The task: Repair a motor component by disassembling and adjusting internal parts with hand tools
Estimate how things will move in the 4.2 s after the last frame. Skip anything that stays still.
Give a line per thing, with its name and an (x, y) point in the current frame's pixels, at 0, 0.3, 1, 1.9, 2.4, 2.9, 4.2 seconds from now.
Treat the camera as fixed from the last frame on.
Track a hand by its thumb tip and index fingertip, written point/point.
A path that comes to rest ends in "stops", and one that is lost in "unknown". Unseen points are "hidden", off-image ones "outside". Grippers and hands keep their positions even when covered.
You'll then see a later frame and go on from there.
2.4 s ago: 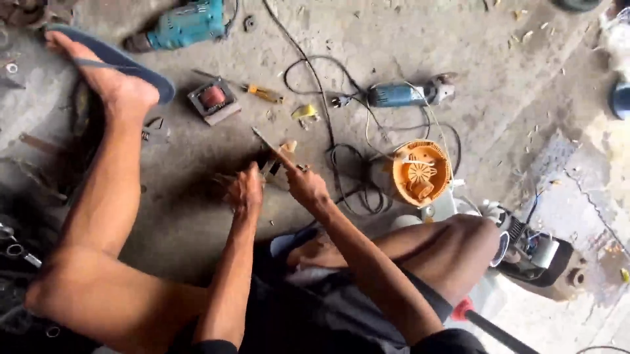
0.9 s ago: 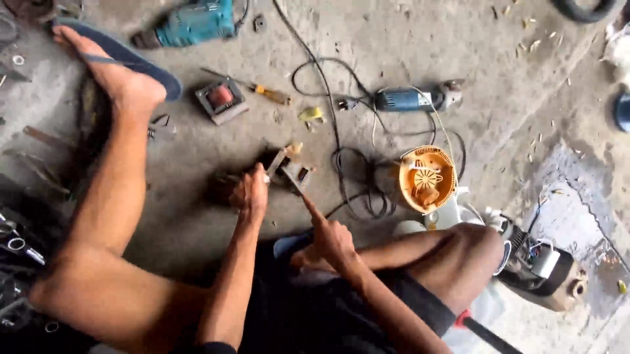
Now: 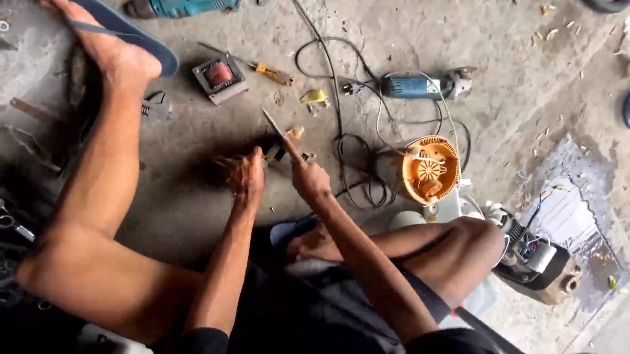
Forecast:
wire brush with yellow handle: (288, 146) (291, 172) (306, 188) (286, 147) (308, 183) (350, 153) (377, 157)
dirty white cloth work glove: (236, 172) (233, 182) (237, 177) (232, 171) (238, 169) (247, 156) (286, 140)
left hand: (260, 163)/(258, 156) (253, 152)/(256, 166) (258, 159)/(260, 163) (258, 159)/(259, 161) (260, 162)/(261, 158) (246, 154)/(240, 150) (294, 167)/(300, 152)
right hand: (299, 170)/(287, 142) (304, 195)/(292, 166) (313, 215)/(307, 184) (296, 174)/(288, 146) (316, 207)/(309, 177) (351, 176)/(353, 151) (376, 177)/(376, 157)

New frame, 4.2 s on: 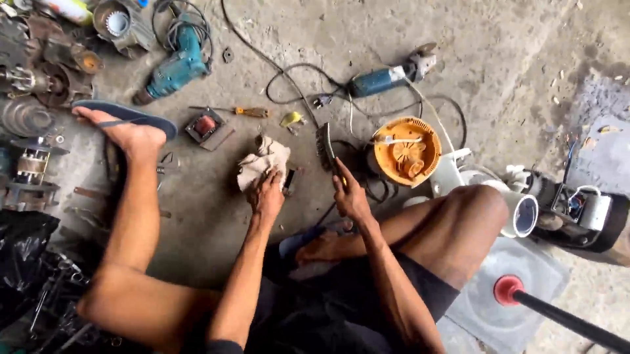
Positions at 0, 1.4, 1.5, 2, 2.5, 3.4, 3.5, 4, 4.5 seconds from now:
wire brush with yellow handle: (334, 162) (277, 174) (299, 192) (269, 169) (296, 198) (285, 197) (267, 176) (283, 203) (279, 194)
dirty white cloth work glove: (263, 164) (260, 216) stops
left hand: (275, 187)/(278, 173) (265, 195)/(262, 186) (262, 192)/(259, 185) (257, 186)/(255, 187) (257, 186)/(255, 186) (257, 189)/(255, 188) (257, 189)/(255, 188) (254, 188)/(254, 194) (254, 186)/(252, 196)
right hand: (336, 180)/(335, 162) (286, 193)/(281, 179) (303, 212)/(298, 193) (277, 188)/(273, 172) (302, 218)/(299, 202) (295, 214)/(285, 198) (278, 194)/(269, 179) (291, 218)/(288, 203) (288, 211)/(284, 196)

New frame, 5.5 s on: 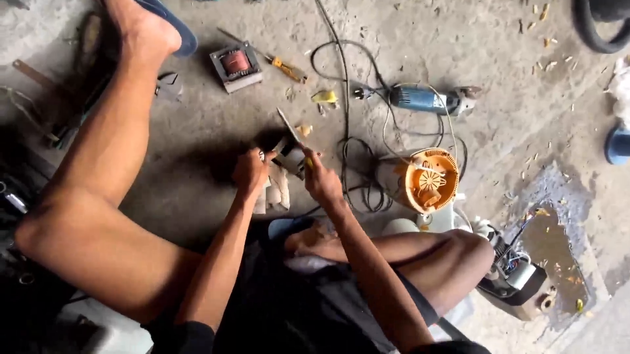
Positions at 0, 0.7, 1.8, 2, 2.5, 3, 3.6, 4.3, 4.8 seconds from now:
wire brush with yellow handle: (299, 145) (305, 142) (293, 144) (319, 188) (290, 139) (291, 132) (307, 154) (361, 205) (366, 219)
dirty white cloth work glove: (273, 187) (270, 187) (268, 185) (268, 187) (267, 185) (270, 184) (267, 186) (306, 172) (331, 227)
left hand: (272, 154)/(263, 162) (270, 156)/(262, 160) (267, 154)/(258, 158) (266, 155)/(257, 160) (266, 155)/(257, 161) (266, 153)/(255, 158) (265, 149)/(256, 156) outside (148, 103)/(164, 74)
right hand: (306, 171)/(308, 152) (312, 169)/(310, 149) (302, 170)/(296, 152) (330, 207)/(321, 188) (298, 165)/(296, 147) (295, 162)/(291, 142) (317, 180)/(316, 161) (354, 230)/(360, 210) (363, 239)/(365, 218)

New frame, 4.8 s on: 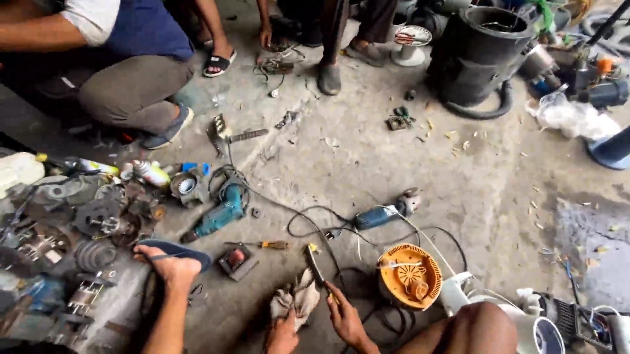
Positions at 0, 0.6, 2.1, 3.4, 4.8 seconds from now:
wire brush with yellow handle: (324, 283) (317, 252) (253, 289) (269, 291) (275, 262)
dirty white cloth work glove: (295, 300) (286, 270) (297, 289) (298, 263) (303, 257)
left hand: (134, 244)/(156, 236) (286, 299)/(290, 282) (257, 293)/(251, 310) (271, 299)/(262, 301) (276, 272)/(271, 271)
right hand: (328, 302)/(325, 283) (319, 271)/(319, 257) (304, 278)/(301, 270) (286, 295)/(286, 287) (289, 285)/(293, 277)

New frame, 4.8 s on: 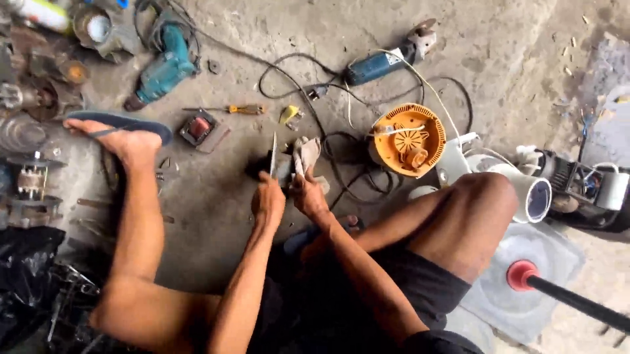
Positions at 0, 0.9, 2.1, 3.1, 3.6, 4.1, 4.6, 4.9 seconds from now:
wire brush with yellow handle: (272, 173) (273, 180) (287, 237) (242, 196) (268, 179) (269, 189) (264, 195) (270, 166)
dirty white cloth work glove: (306, 160) (306, 164) (313, 195) (289, 181) (297, 160) (302, 160) stops
left hand: (274, 184)/(269, 183) (271, 191)/(268, 190) (41, 185)/(71, 150) (83, 192)/(105, 172) (266, 187)/(265, 186) (267, 199)/(267, 200) (265, 207)/(261, 208) (268, 179)/(265, 179)
right hand: (292, 192)/(296, 183) (293, 194)/(297, 189) (303, 225)/(304, 215) (285, 212)/(287, 209) (282, 192)/(290, 188) (289, 194)/(295, 190) (290, 192)/(294, 187) (289, 188)/(294, 184)

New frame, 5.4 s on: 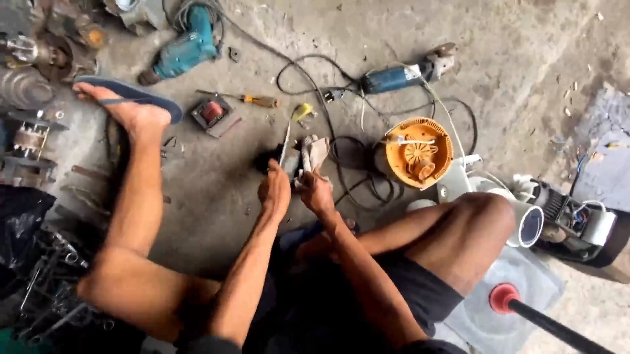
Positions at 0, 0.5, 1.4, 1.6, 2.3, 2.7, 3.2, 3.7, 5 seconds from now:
wire brush with yellow handle: (282, 161) (281, 169) (282, 184) (282, 177) (282, 159) (282, 191) (287, 192) (286, 198) (278, 176)
left hand: (276, 175)/(274, 175) (282, 180)/(277, 179) (280, 193)/(278, 193) (279, 185)/(278, 185) (279, 168)/(278, 167) (276, 197)/(278, 198) (287, 203)/(283, 203) (283, 202)/(282, 205) (279, 188)/(275, 188)

